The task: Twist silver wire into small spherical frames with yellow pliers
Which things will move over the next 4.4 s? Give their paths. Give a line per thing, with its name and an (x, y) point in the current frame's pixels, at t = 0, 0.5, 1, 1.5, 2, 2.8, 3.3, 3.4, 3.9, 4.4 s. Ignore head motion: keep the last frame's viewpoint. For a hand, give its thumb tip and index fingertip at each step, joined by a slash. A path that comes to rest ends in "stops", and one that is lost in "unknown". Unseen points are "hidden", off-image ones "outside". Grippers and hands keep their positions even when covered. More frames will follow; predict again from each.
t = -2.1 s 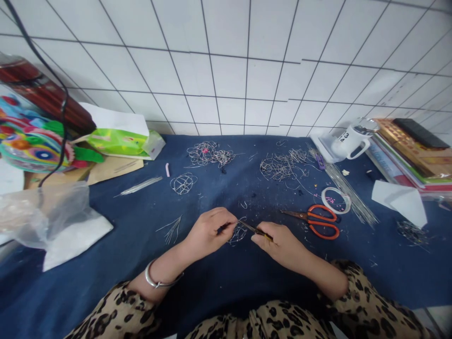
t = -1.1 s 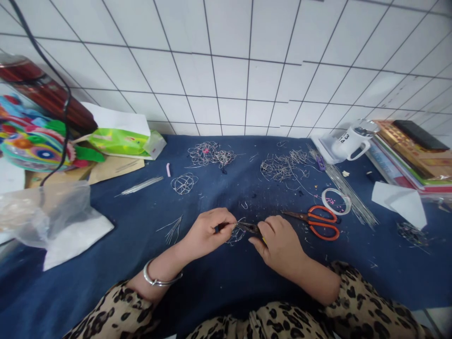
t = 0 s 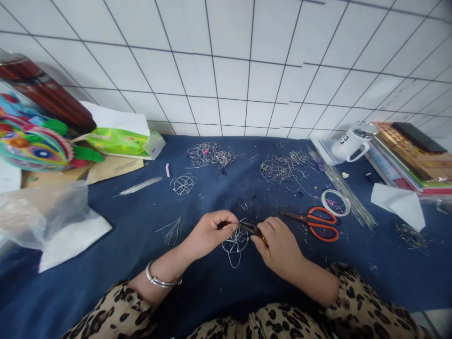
right hand: (255, 236)/(259, 234) (256, 236)/(260, 234) (256, 235)/(259, 227) (255, 237)/(259, 235) (254, 239)/(261, 244) (255, 238)/(264, 246) (254, 240)/(261, 244) (255, 240)/(259, 239) (258, 234)/(263, 231) (259, 233)/(263, 231)

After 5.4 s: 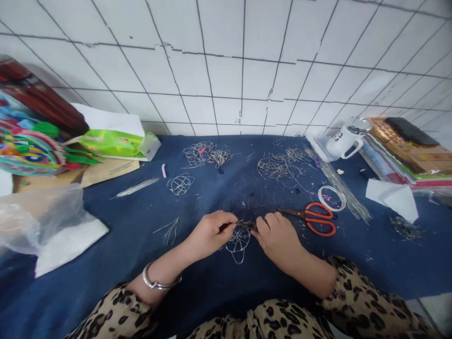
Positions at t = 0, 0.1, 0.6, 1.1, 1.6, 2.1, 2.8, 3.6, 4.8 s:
right hand: (255, 231)/(259, 223) (255, 231)/(260, 224) (254, 233)/(258, 232) (255, 231)/(259, 228) (256, 230)/(258, 220) (253, 236)/(257, 233) (253, 235)/(260, 237) (254, 236)/(262, 241) (254, 237)/(262, 242)

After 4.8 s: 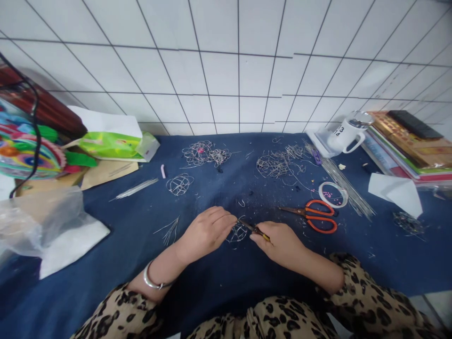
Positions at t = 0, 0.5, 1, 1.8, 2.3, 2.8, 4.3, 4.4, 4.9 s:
spherical silver wire frame: (237, 231) (235, 232) (235, 233) (236, 234) (236, 231) (235, 230) (235, 241) stops
left hand: (232, 225)/(238, 222) (232, 226)/(239, 222) (232, 226)/(239, 222) (231, 223)/(237, 221) (232, 221)/(239, 219) (229, 218)/(237, 218) (231, 226)/(237, 231) stops
right hand: (254, 235)/(263, 240) (254, 235)/(260, 239) (253, 236)/(261, 239) (253, 236)/(257, 235) (257, 231)/(259, 227) (254, 234)/(257, 230) (258, 228)/(257, 219) stops

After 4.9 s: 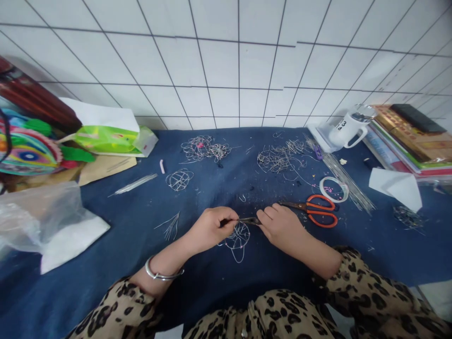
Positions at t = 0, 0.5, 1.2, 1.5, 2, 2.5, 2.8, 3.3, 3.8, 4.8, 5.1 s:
left hand: (233, 222)/(238, 226) (236, 218)/(240, 221) (236, 219)/(239, 222) (235, 222)/(237, 225) (237, 222)/(238, 220) (235, 223)/(231, 221) (236, 231)/(232, 230) (236, 230)/(235, 230) (235, 228)/(236, 228) stops
right hand: (260, 223)/(259, 216) (257, 224)/(260, 223) (257, 225)/(259, 223) (258, 223)/(259, 221) (257, 225)/(258, 223) (256, 227)/(257, 225) (254, 232)/(256, 229) (254, 232)/(255, 228) (254, 230)/(254, 227) (254, 233)/(258, 234) (255, 233)/(256, 231)

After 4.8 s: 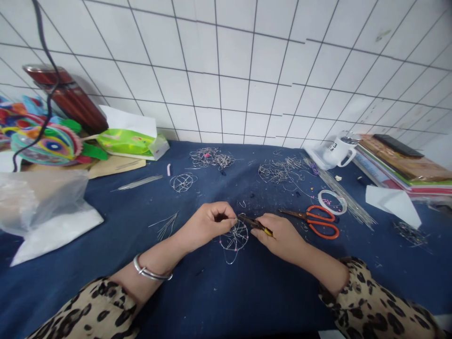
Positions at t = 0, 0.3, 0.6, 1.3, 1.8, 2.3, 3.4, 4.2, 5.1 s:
yellow-handled pliers: (258, 225) (257, 226) (258, 224) (259, 224) (259, 225) (259, 225) (263, 222) (267, 216) (266, 221)
spherical silver wire frame: (234, 236) (235, 237) (234, 236) (234, 236) (235, 239) (234, 238) (237, 234) (239, 238) (249, 249)
left hand: (236, 220)/(232, 224) (235, 221)/(233, 225) (234, 222)/(234, 226) (233, 224)/(234, 229) (231, 225)/(233, 231) (230, 226)/(231, 232) (238, 221)/(238, 225) (239, 224)/(242, 226) (248, 237)/(251, 239)
right hand: (254, 230)/(259, 234) (256, 232)/(257, 231) (257, 231)/(257, 228) (260, 228)/(258, 225) (262, 229)/(259, 224) (262, 228)/(261, 226) (258, 229)/(265, 234) (261, 223)/(258, 225) (260, 232)/(261, 234)

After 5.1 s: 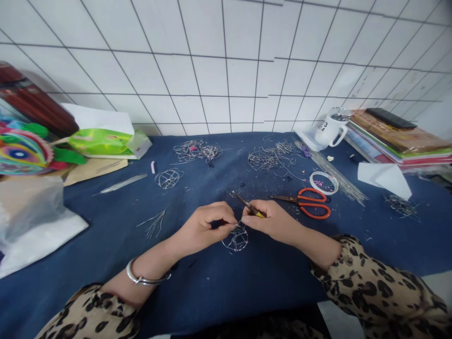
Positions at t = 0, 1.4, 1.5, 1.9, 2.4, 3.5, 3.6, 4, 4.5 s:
yellow-handled pliers: (252, 208) (252, 213) (252, 213) (252, 215) (249, 220) (253, 211) stops
spherical silver wire frame: (235, 237) (233, 233) (234, 233) (236, 235) (238, 237) (237, 232) (233, 233) (227, 233) (228, 235)

